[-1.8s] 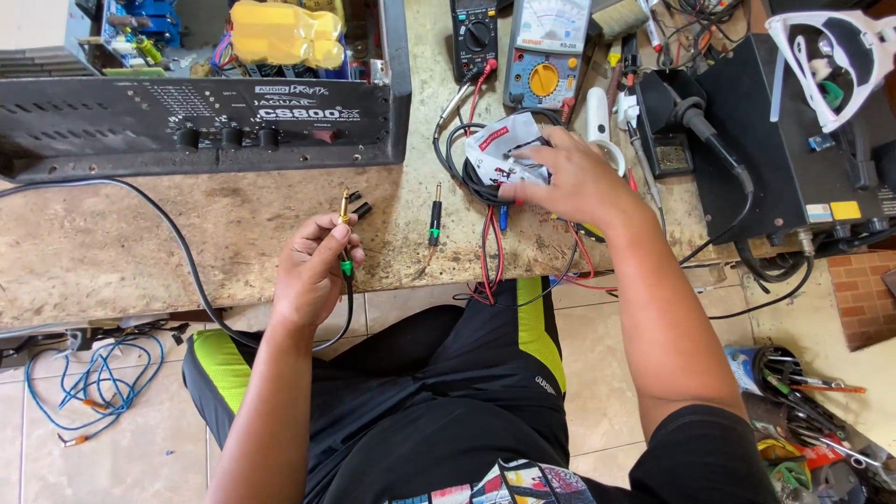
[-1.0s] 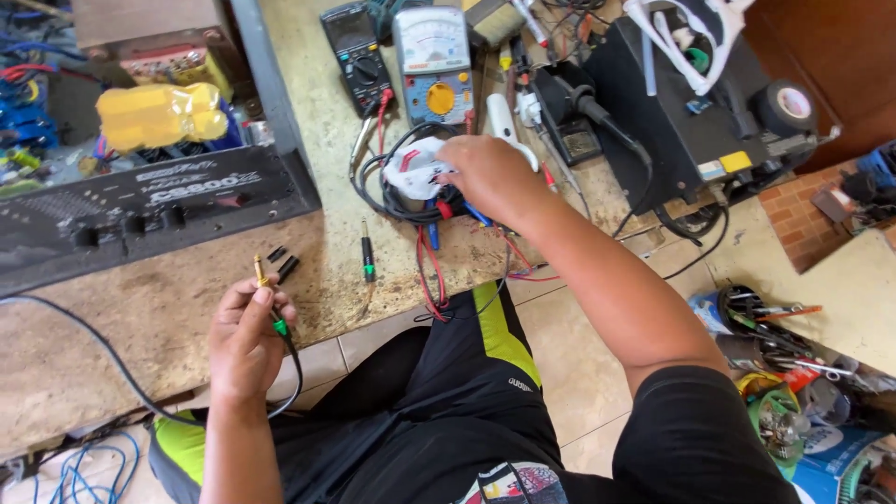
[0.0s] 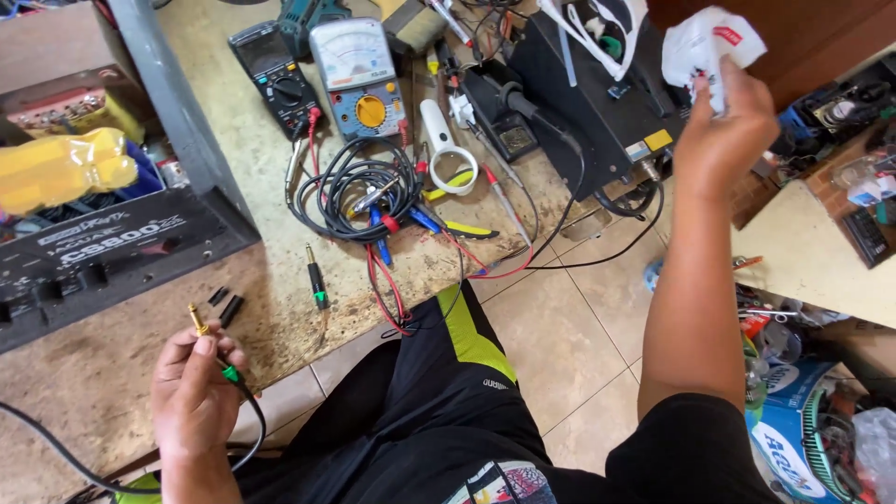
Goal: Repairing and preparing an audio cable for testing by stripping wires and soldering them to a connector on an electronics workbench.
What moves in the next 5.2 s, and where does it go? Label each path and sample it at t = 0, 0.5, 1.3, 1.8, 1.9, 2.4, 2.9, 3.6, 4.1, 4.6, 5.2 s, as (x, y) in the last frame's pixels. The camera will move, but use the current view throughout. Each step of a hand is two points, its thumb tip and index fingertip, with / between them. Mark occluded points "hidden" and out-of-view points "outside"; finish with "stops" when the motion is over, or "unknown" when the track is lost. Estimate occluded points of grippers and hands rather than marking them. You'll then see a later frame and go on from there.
black audio cable with gold jack plug: (230, 372) (227, 370) (230, 376) (231, 377) (234, 373) (234, 370) (232, 372) (233, 372) (232, 370) (237, 368) (246, 329)
white plastic bag with red label: (707, 49) (650, 84) (671, 89) (671, 89) (671, 89) (671, 89) (671, 89) (671, 89) (671, 89) (671, 89) hidden
small tube with yellow and red ends: (371, 196) (371, 196) (374, 210) (522, 125) (669, 126) (655, 105) (655, 105) (655, 105) (655, 105) (655, 105) hidden
red-tipped multimeter probe: hidden hidden hidden hidden hidden hidden hidden (514, 187) hidden hidden (360, 321)
black-tipped multimeter probe: hidden hidden hidden hidden hidden hidden hidden (518, 182) hidden hidden (336, 340)
left hand: (207, 345)/(203, 337) (203, 341)/(199, 336) (202, 343)/(205, 329) (208, 347)/(205, 339) (212, 344)/(209, 338) (212, 342)/(208, 338) (204, 340)/(208, 328) (213, 340)/(217, 330) (206, 337)/(210, 324) (213, 330)/(218, 319) (247, 334)/(239, 322)
right hand: (697, 80)/(721, 57) (652, 120)/(653, 107) (380, 207)/(393, 208) (541, 148)/(539, 142) (668, 110)/(665, 104) (620, 141)/(604, 141) (435, 239)/(435, 216) (543, 212)/(546, 211) unknown

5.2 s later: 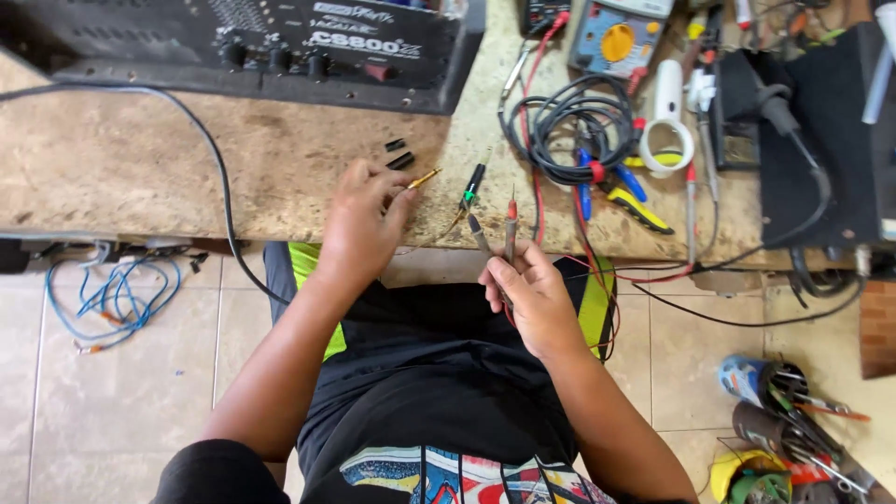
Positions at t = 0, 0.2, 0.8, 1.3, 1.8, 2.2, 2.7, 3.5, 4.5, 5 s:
black audio cable with gold jack plug: (414, 183) (418, 198) (423, 184) (421, 195) (387, 215) (380, 211) (411, 186) (407, 183) (417, 179) (429, 179)
red-tipped multimeter probe: (511, 235) (495, 239) (442, 236) (447, 193) (449, 191) (462, 177) (500, 155) (469, 247) stops
black-tipped multimeter probe: (480, 239) (468, 238) (424, 249) (429, 257) (397, 296) (409, 268) (404, 250) (406, 254) (393, 252) (393, 248)
left hand: (412, 189)/(411, 174) (415, 206)/(413, 193) (435, 233)/(416, 185) (405, 219)/(414, 192) (418, 243)/(403, 215) (430, 230)/(408, 231) (427, 217)/(403, 216) stops
right hand: (493, 266)/(494, 258) (478, 251)/(478, 250) (423, 255)/(427, 240) (432, 202)/(442, 188) (431, 198)/(438, 198) (428, 198)/(439, 181) (496, 176)/(497, 147) (447, 231)/(446, 216) (447, 224)/(445, 211) (445, 234)/(435, 215)

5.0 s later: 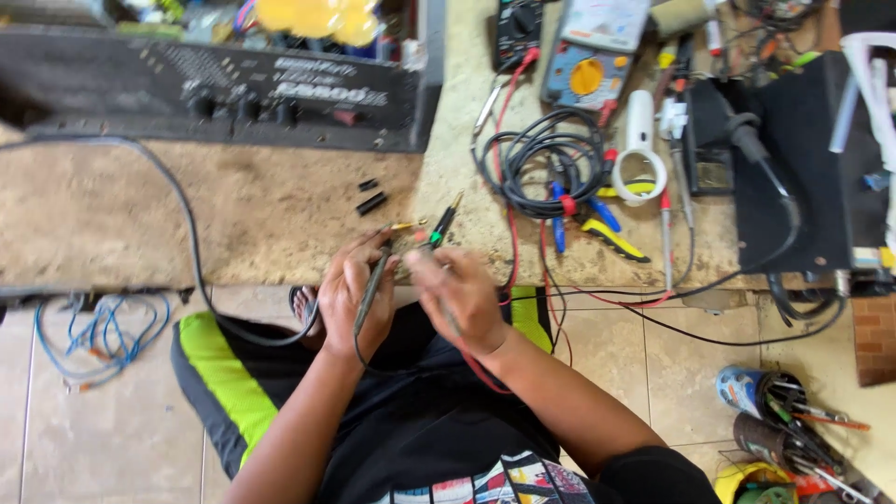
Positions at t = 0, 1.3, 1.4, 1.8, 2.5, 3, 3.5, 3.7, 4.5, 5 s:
black audio cable with gold jack plug: (396, 228) (348, 244) (347, 245) (336, 243) (417, 267) (419, 294) (381, 262) (372, 231) (375, 226) (384, 222)
red-tipped multimeter probe: (441, 291) (629, 156) stops
black-tipped multimeter probe: (371, 288) (618, 148) (618, 148) (618, 148) (618, 148) (618, 148) (618, 148) (618, 148) hidden hidden
soldering iron: (760, 161) (799, 180) (807, 219) (788, 236) (522, 243) (500, 252) (720, 232) (802, 206) (734, 49) hidden
left hand: (402, 257)/(380, 259) (365, 229)/(360, 232) (362, 229)/(360, 232) (349, 235)/(345, 219) (400, 275)/(395, 246) (403, 301)/(396, 277) (400, 268)/(394, 242) (389, 234)/(392, 215) (394, 217)/(389, 205) (390, 263)/(373, 236)
right hand: (417, 279)/(406, 262) (800, 201)/(795, 190) (795, 231)/(803, 221) (767, 238)/(773, 226) (469, 280)/(499, 292) (459, 293)/(485, 296) (718, 266)/(730, 248) (812, 233)/(809, 226) (739, 93)/(740, 81) (420, 247)/(417, 244)

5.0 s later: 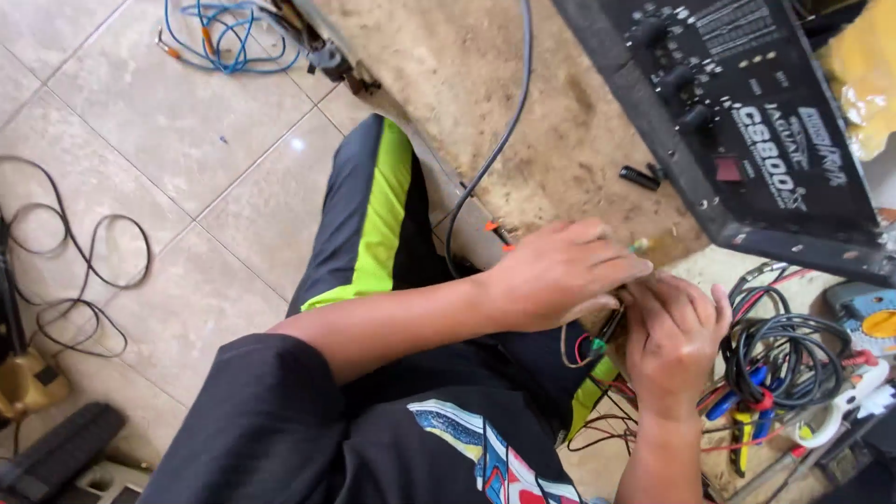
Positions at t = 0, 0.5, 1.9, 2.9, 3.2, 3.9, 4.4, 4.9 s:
black audio cable with gold jack plug: (633, 251) (597, 256) (597, 256) (597, 256) (599, 245) (660, 304) (654, 351) (652, 365)
thin solder wire: hidden hidden (570, 339) (530, 341) (546, 355) (583, 389) (617, 410) (630, 415)
left hand: (619, 300)/(636, 269) (473, 233)/(481, 197) (478, 258)/(454, 224) (590, 262)/(600, 253) (602, 320)/(605, 319) (603, 322)/(591, 296) (607, 402)/(585, 375) (609, 407)/(591, 384)
right hand: (633, 295)/(630, 290) (489, 366)/(491, 353) outside (680, 259)/(665, 242) (643, 234)/(650, 218) (689, 357)/(700, 347) (695, 384)/(715, 398) (694, 404)/(703, 426)

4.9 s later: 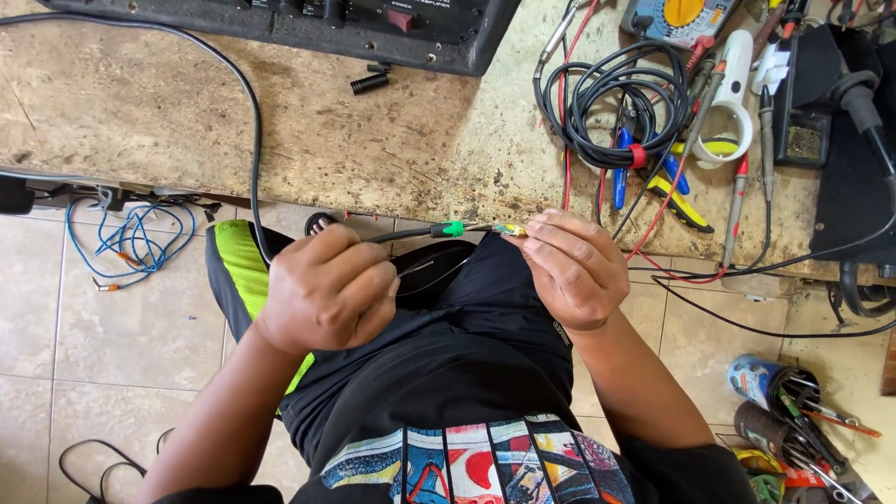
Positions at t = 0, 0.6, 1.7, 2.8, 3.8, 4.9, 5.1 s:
black audio cable with gold jack plug: (451, 228) (432, 178) (432, 177) (437, 178) (457, 180) stops
soldering iron: (871, 123) (871, 123) hidden outside (592, 209) (519, 229) (518, 227)
left hand: (395, 287)/(386, 280) (391, 178)/(383, 184) (448, 199)/(443, 197) (438, 204)/(435, 204) (447, 207)/(438, 207) (444, 196)/(436, 203) (445, 197)/(437, 204)
right hand: (507, 231)/(523, 242) (466, 201)/(472, 187) (470, 191)/(492, 158) outside (641, 217)/(612, 220) (563, 248)/(570, 239) (562, 244)/(569, 236)

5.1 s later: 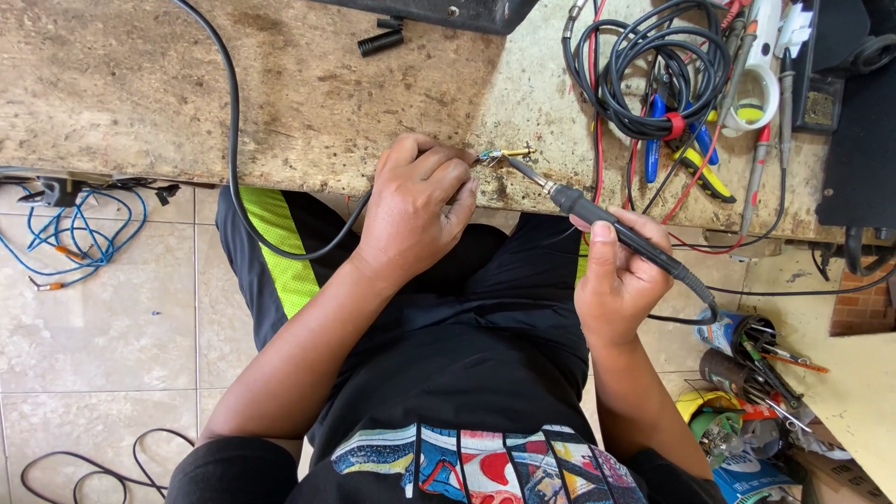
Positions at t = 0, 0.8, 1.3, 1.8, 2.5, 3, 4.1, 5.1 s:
right hand: (604, 224)/(609, 215) (589, 237)/(608, 228) (598, 237)/(612, 226) (600, 228)/(610, 215) (594, 230)/(606, 219) (598, 222)/(604, 210) (595, 217)/(612, 202) (597, 213)/(612, 198)

